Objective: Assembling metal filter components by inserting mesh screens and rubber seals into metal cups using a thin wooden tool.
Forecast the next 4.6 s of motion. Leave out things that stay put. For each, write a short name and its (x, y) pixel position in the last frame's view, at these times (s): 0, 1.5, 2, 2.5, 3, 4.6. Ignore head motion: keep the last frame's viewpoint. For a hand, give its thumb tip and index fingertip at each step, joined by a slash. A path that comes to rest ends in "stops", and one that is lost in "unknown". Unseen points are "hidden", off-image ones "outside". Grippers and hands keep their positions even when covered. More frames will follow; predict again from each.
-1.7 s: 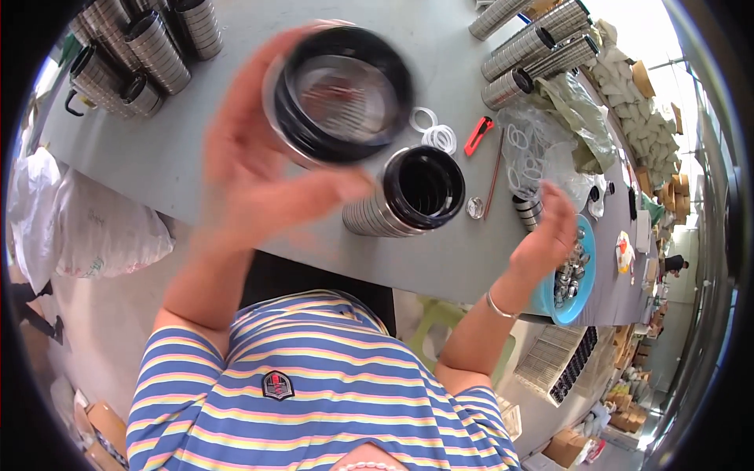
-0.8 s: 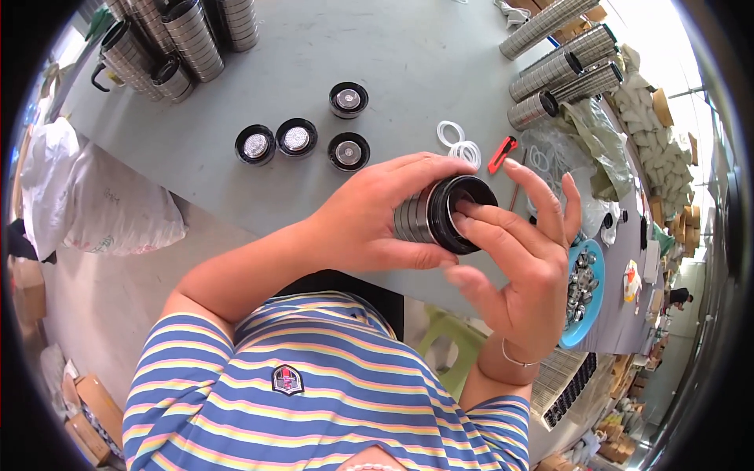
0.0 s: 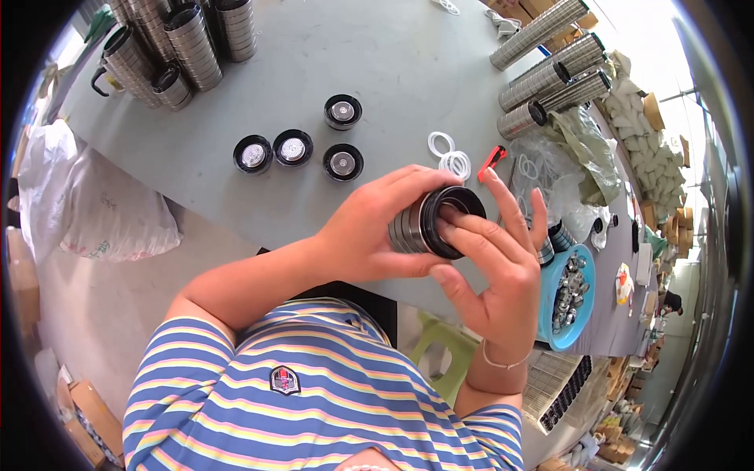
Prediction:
stack of steel cups with black rims: (429, 224) (434, 223) (421, 227) (417, 216) (423, 217) (406, 226)
black-rimmed steel cup: (452, 221) (376, 129) stops
black-rimmed steel cup: hidden (437, 216) (423, 216) (429, 217) (433, 217) (284, 194)
round metal mesh filter: (449, 219) (375, 129) stops
left hand: (443, 269)/(458, 176) (421, 210)/(445, 173) (430, 234)/(428, 202) (436, 238)/(441, 207) (445, 275)/(455, 175) (310, 219)/(280, 174)
right hand: (433, 259)/(446, 231) (554, 301)/(564, 290) (570, 294)/(571, 292) (452, 238)/(458, 227) (433, 256)/(434, 241) (432, 274)/(434, 263)

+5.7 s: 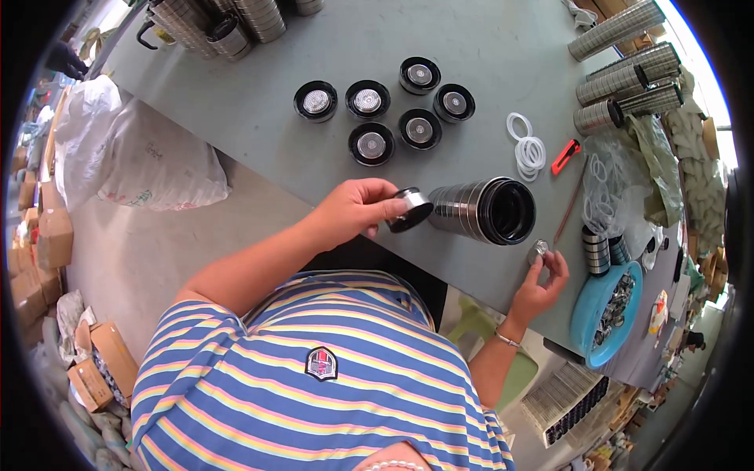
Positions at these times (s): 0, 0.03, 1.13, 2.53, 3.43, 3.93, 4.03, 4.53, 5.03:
black-rimmed steel cup: (419, 128) (419, 128) (419, 128) (419, 128) (419, 128) (450, 110) (463, 98) (479, 97) (479, 97)
black-rimmed steel cup: (316, 101) (316, 101) (316, 101) (316, 101) (316, 101) (339, 86) (357, 74) (384, 70) (384, 70)
black-rimmed steel cup: (368, 100) (368, 100) (368, 100) (368, 100) (368, 100) (389, 89) (408, 79) (426, 74) (426, 74)
black-rimmed steel cup: (371, 144) (371, 144) (371, 144) (371, 144) (371, 144) (413, 126) (431, 113) (450, 107) (450, 107)
black-rimmed steel cup: (409, 210) (405, 212) (404, 245) (367, 63) (367, 63) (367, 63) (377, 45) (386, 40) (386, 40)
black-rimmed steel cup: (507, 211) (507, 211) (507, 211) (504, 208) (331, 161) (373, 123) (392, 110) (408, 103) (408, 103)
round metal mesh filter: (542, 248) (539, 249) (407, 241) (365, 66) (365, 66) hidden hidden hidden hidden
round metal mesh filter: (534, 257) (534, 257) (534, 257) (507, 206) hidden hidden hidden hidden hidden
round metal mesh filter: hidden hidden hidden hidden hidden hidden hidden (526, 242) (516, 221)
left hand: (401, 208)/(399, 206) (399, 201)/(399, 206) (397, 267)/(417, 220) (499, 250)/(516, 172) (350, 188)/(329, 142) (417, 153)/(373, 69) (435, 138)/(393, 59) (494, 256)/(517, 173) (494, 242)/(514, 178)
right hand: (535, 256)/(550, 248) (534, 257)/(549, 249) (382, 275)/(404, 255) (484, 243)/(508, 213) (605, 307)/(609, 306) (598, 307)/(605, 297) (599, 303)/(607, 293) (517, 245)/(525, 233) (510, 237)/(520, 232)

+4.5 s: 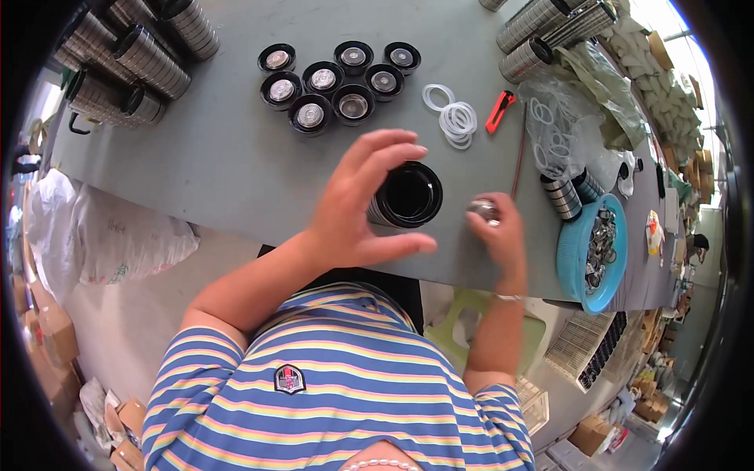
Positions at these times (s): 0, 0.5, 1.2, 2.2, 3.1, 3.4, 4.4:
stack of steel cups with black rims: (404, 195) (408, 196) (406, 202) hidden (386, 195) stops
black-rimmed steel cup: (409, 194) (409, 193) (407, 196) (374, 170) (316, 162) stops
black-rimmed steel cup: hidden hidden hidden hidden hidden (325, 165) (287, 224)
black-rimmed steel cup: hidden hidden hidden hidden (395, 195) (395, 197) (452, 170)
round metal mesh filter: (481, 210) (462, 192) (409, 199) (378, 167) (321, 165) (307, 165) (311, 167)
left hand: (429, 242)/(422, 150) (426, 226)/(423, 156) (426, 229)/(424, 156) (396, 226)/(368, 118) (326, 189)/(315, 142) (323, 186)/(307, 125) (311, 248)/(297, 201)
right hand: (472, 216)/(477, 201) (461, 210)/(470, 202) (432, 233)/(411, 204) (509, 198)/(503, 186) (400, 220)/(396, 208) (397, 228)/(399, 210) (482, 189)/(479, 196)

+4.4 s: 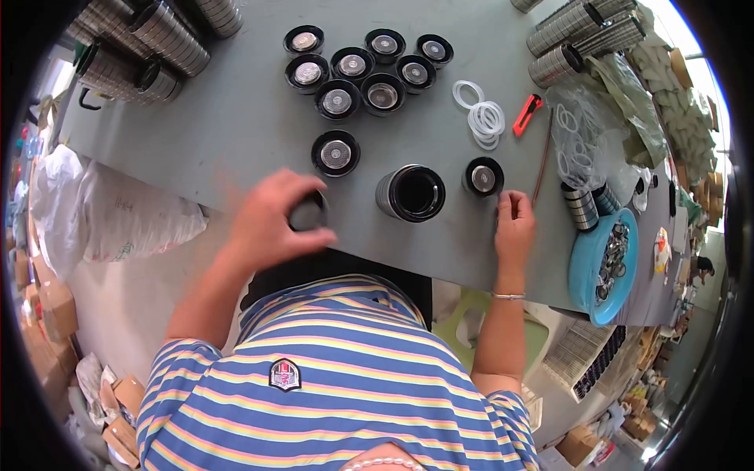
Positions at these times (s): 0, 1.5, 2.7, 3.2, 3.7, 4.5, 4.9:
black-rimmed steel cup: (306, 212) (450, 247) (510, 209) (498, 236) (486, 251) (463, 259) (464, 245)
black-rimmed steel cup: (417, 193) (417, 193) (348, 185) (354, 181) stops
round metal mesh filter: hidden hidden (505, 209) (493, 217) (481, 225) (475, 229) (465, 246)
left hand: (329, 238)/(318, 189) (409, 281)/(430, 241) (356, 211)/(339, 161) (357, 213)/(355, 192) (445, 271)/(466, 251) (446, 260)/(440, 232) (440, 267)/(446, 223)
right hand: (504, 191)/(500, 197) (438, 268)/(445, 252) (531, 217)/(521, 202) (490, 225)/(496, 208) (472, 263)/(473, 244) (475, 248)/(476, 236) (461, 268)/(465, 257)

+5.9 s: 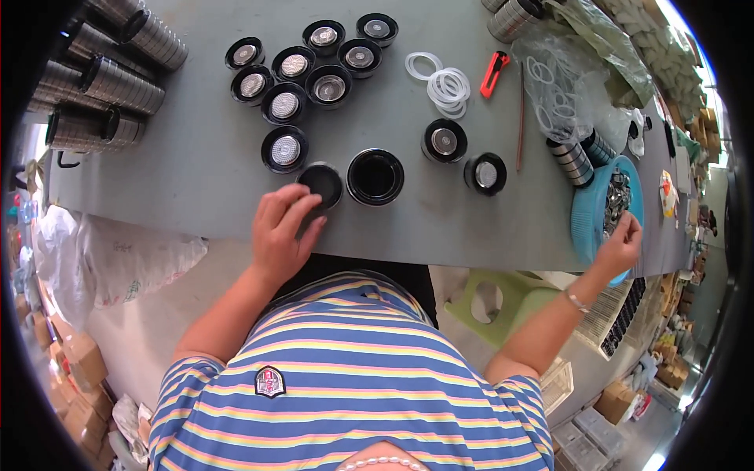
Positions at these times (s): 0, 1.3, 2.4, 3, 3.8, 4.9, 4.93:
black-rimmed steel cup: (318, 186) (383, 169) (376, 171) (207, 136) stops
black-rimmed steel cup: hidden hidden hidden (381, 170) (370, 169) (234, 173) (234, 173)
left hand: (320, 217)/(318, 198) (398, 203)/(373, 137) (385, 208)/(366, 130) (239, 166)/(210, 136) (374, 198)/(355, 134) (364, 209)/(352, 147) (364, 210)/(351, 148)
right hand: (623, 212)/(623, 212) (489, 223)/(497, 204) (417, 197)/(417, 166) (476, 215)/(479, 202) (361, 192)/(363, 180) (341, 218)/(357, 198) (341, 216)/(356, 198)

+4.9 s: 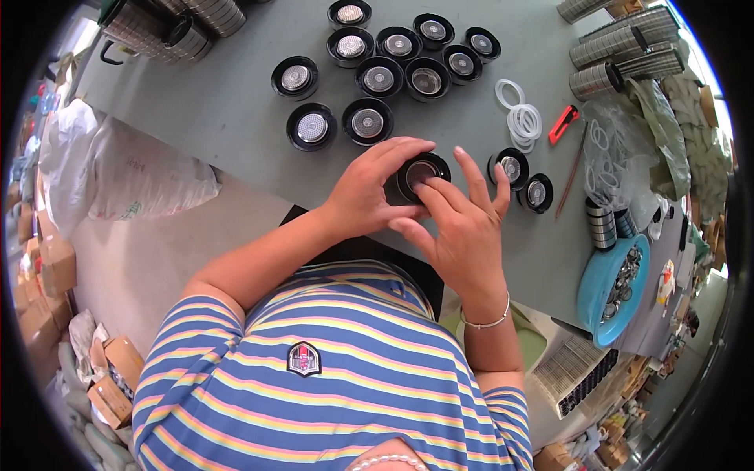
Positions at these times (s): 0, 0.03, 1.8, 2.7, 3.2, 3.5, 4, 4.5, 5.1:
black-rimmed steel cup: (423, 178) (422, 179) hidden (496, 221) stops
black-rimmed steel cup: hidden hidden (423, 190) (431, 126) (440, 130) stops
black-rimmed steel cup: hidden hidden hidden (416, 177) (416, 177) (420, 185) (422, 198) (419, 200) (409, 208)
round metal mesh filter: hidden hidden (448, 198) (444, 155) (440, 131) stops
round metal mesh filter: hidden hidden hidden hidden hidden (633, 295) (425, 198) (418, 201) (410, 208)
left hand: (422, 208)/(433, 147) (421, 209)/(431, 147) (424, 216)/(437, 162) (448, 149)/(410, 108) (441, 165)/(426, 127) (418, 215)/(420, 164) (416, 221)/(431, 172) (406, 221)/(424, 171) (409, 232)/(406, 178)
right hand: (404, 209)/(422, 196) (403, 208)/(421, 195) (455, 225)/(451, 214) (630, 278)/(635, 275) (610, 288)/(612, 285) (639, 295)/(641, 292) (432, 189)/(440, 183) (403, 227)/(418, 202) (423, 236)/(432, 212)

